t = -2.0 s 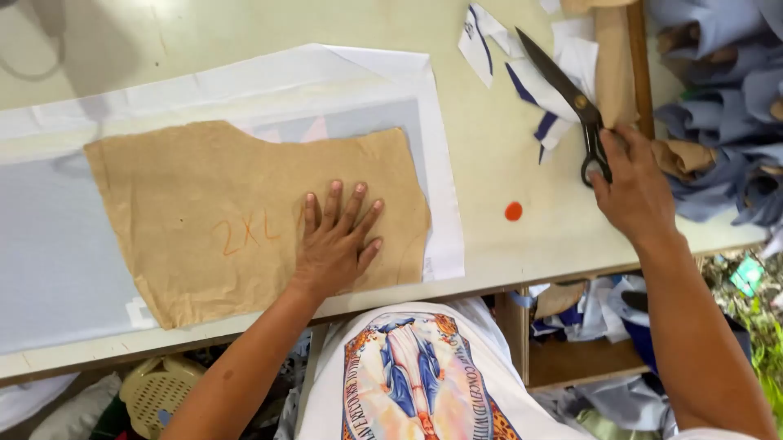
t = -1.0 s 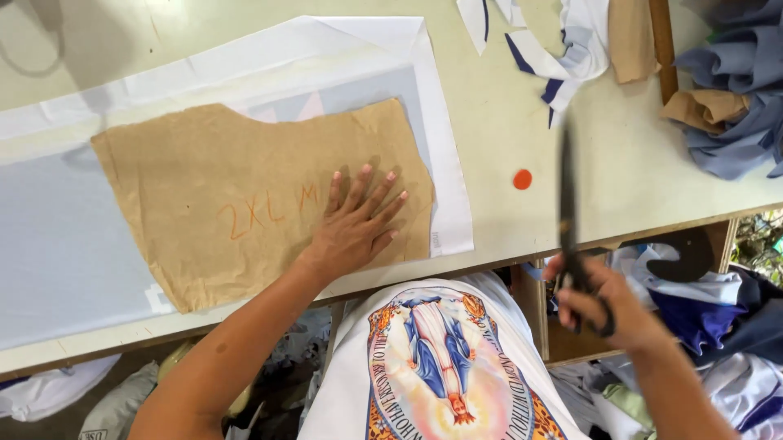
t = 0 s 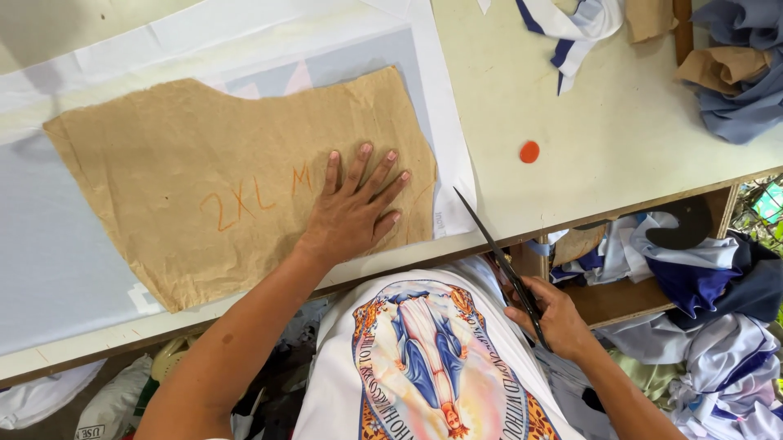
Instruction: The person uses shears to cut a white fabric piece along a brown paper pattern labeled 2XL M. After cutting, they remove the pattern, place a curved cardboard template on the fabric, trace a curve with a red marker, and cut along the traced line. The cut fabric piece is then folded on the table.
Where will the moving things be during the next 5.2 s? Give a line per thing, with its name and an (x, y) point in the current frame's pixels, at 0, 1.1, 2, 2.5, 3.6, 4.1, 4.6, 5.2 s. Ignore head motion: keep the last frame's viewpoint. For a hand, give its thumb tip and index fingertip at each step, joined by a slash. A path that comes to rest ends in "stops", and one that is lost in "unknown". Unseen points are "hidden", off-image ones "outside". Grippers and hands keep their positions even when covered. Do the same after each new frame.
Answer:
large black tailor's shears: (505, 266) (482, 235) (524, 289) (520, 306) (510, 310) (527, 325) (499, 283) (493, 264)
left hand: (400, 211)/(408, 173) (398, 214)/(409, 174) (399, 213)/(409, 174) (283, 202)/(257, 159) (267, 226)/(241, 185) (410, 209)/(415, 170) stops
right hand: (503, 310)/(506, 287) (478, 282)/(484, 260) (526, 331)/(517, 317) (520, 351)/(513, 326) (507, 350)/(500, 327) (526, 366)/(519, 344) (495, 328)/(499, 297) (487, 310)/(493, 285)

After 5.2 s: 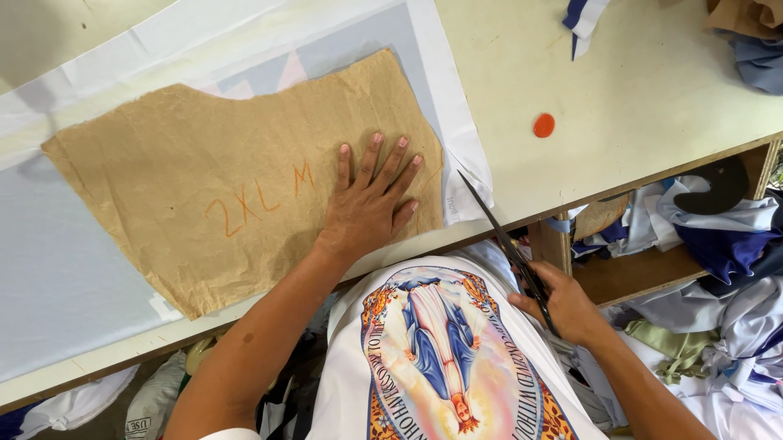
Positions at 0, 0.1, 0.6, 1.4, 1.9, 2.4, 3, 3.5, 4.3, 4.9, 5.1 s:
large black tailor's shears: (510, 248) (502, 241) (490, 222) (477, 200) (462, 181) (451, 166) (446, 151) (456, 136) (522, 47) (487, 19) (487, 16)
left hand: (417, 203)/(422, 159) (417, 204)/(421, 159) (418, 203)/(423, 158) (416, 201)/(422, 156) (415, 201)/(419, 157) (413, 201)/(419, 156) (413, 201)/(419, 156) (422, 201)/(416, 151) (377, 133)/(377, 119) (374, 125)/(373, 119) (372, 125)/(372, 121)
right hand: (508, 295)/(512, 269) (502, 288)/(506, 260) (491, 272)/(495, 245) (474, 246)/(478, 237) (456, 228)/(462, 222) (443, 217)/(451, 203) (441, 200)/(446, 193) (466, 202)/(473, 170) (571, 71)/(564, 70) (534, 40)/(515, 10) (529, 31)/(546, 12)

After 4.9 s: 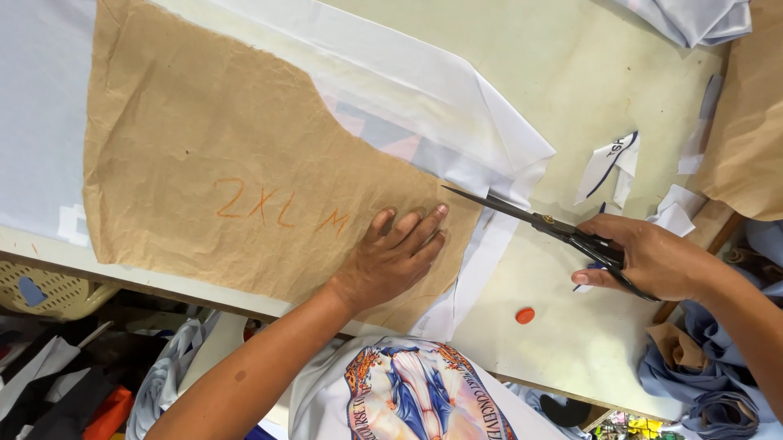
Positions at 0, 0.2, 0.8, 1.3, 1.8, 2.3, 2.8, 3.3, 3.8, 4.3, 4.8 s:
large black tailor's shears: (553, 227) (554, 224) (522, 213) (488, 206) (446, 202) (424, 202) (422, 210) (398, 208) (384, 195) (395, 194) (440, 179)
left hand: (433, 240)/(438, 237) (433, 239)/(437, 239) (427, 240)/(432, 240) (425, 242)/(432, 238) (423, 249)/(429, 234) (421, 273)/(433, 244) (277, 158)/(285, 157) (284, 165)/(296, 155) (279, 161)/(295, 151) (249, 139)/(263, 139) (253, 142)/(261, 142)
right hand: (575, 278)/(571, 236) (573, 264)/(589, 259) (537, 261)/(558, 246) (497, 259)/(524, 245) (449, 256)/(465, 230) (425, 250)/(432, 212) (414, 258)/(440, 247) (392, 256)/(409, 253) (375, 246)/(392, 239) (388, 251)/(394, 240) (446, 225)/(450, 211)

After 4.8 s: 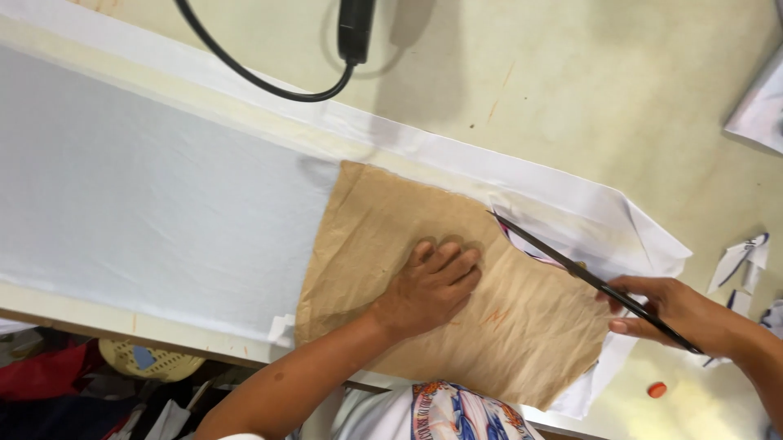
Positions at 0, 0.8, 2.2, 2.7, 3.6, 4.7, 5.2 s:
large black tailor's shears: (587, 276) (617, 261) (563, 252) (557, 241) (496, 214) (401, 174) (349, 163)
left hand: (465, 273)/(473, 273) (467, 276)/(476, 272) (461, 271)/(471, 270) (457, 267)/(464, 270) (456, 276)/(456, 276) (461, 291)/(455, 281) (471, 299)/(465, 286)
right hand: (608, 323)/(596, 302) (640, 306)/(630, 302) (581, 301)/(583, 276) (575, 288)/(581, 269) (512, 267)/(532, 247) (423, 220)/(446, 220) (369, 209)/(399, 208)

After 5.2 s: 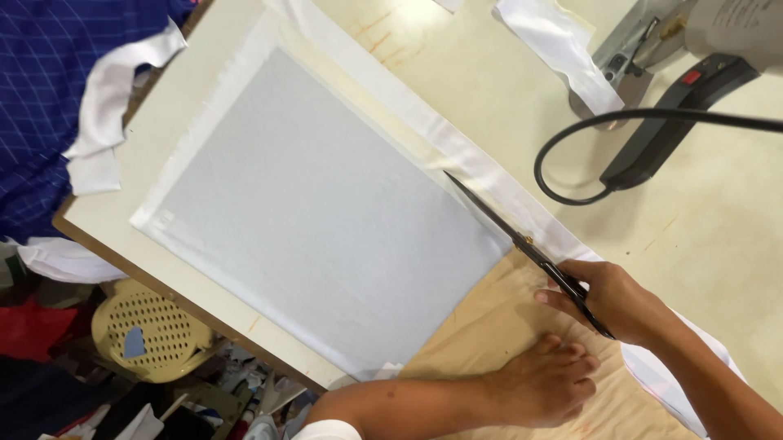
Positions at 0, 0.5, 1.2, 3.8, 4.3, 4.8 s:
large black tailor's shears: (529, 248) (498, 224) (445, 183) hidden hidden hidden
left hand: (581, 404)/(576, 388) (582, 393)/(575, 388) (583, 398)/(584, 390) (576, 385)/(576, 378) (588, 396)/(601, 368) (226, 338)/(249, 337)
right hand: (538, 294)/(571, 303) (506, 268)/(540, 279) (445, 231)/(465, 226) unknown

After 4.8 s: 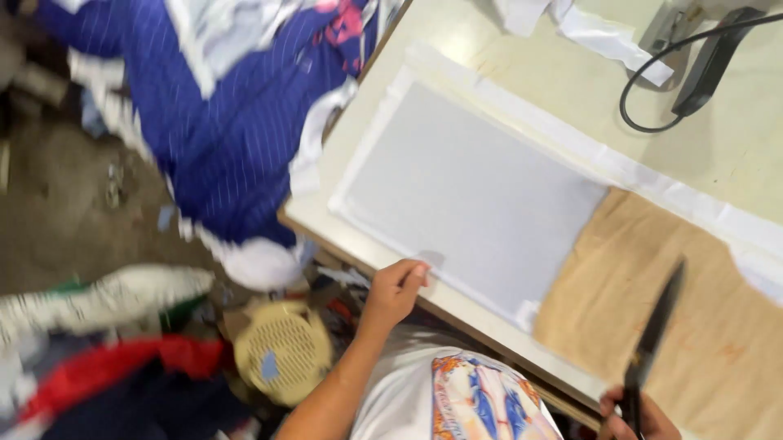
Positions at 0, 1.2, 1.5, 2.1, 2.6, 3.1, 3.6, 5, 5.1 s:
large black tailor's shears: hidden (344, 320) (320, 298) (296, 263) (303, 256) (304, 260) (310, 268) (346, 186) (347, 184)
left hand: (422, 270)/(432, 275) (307, 211)/(323, 213) (316, 202)/(323, 211) (322, 193)/(316, 207) (318, 194)/(327, 204) (331, 197)/(329, 205) (331, 198)/(327, 207) (326, 204)/(325, 214) (327, 204)/(326, 213)

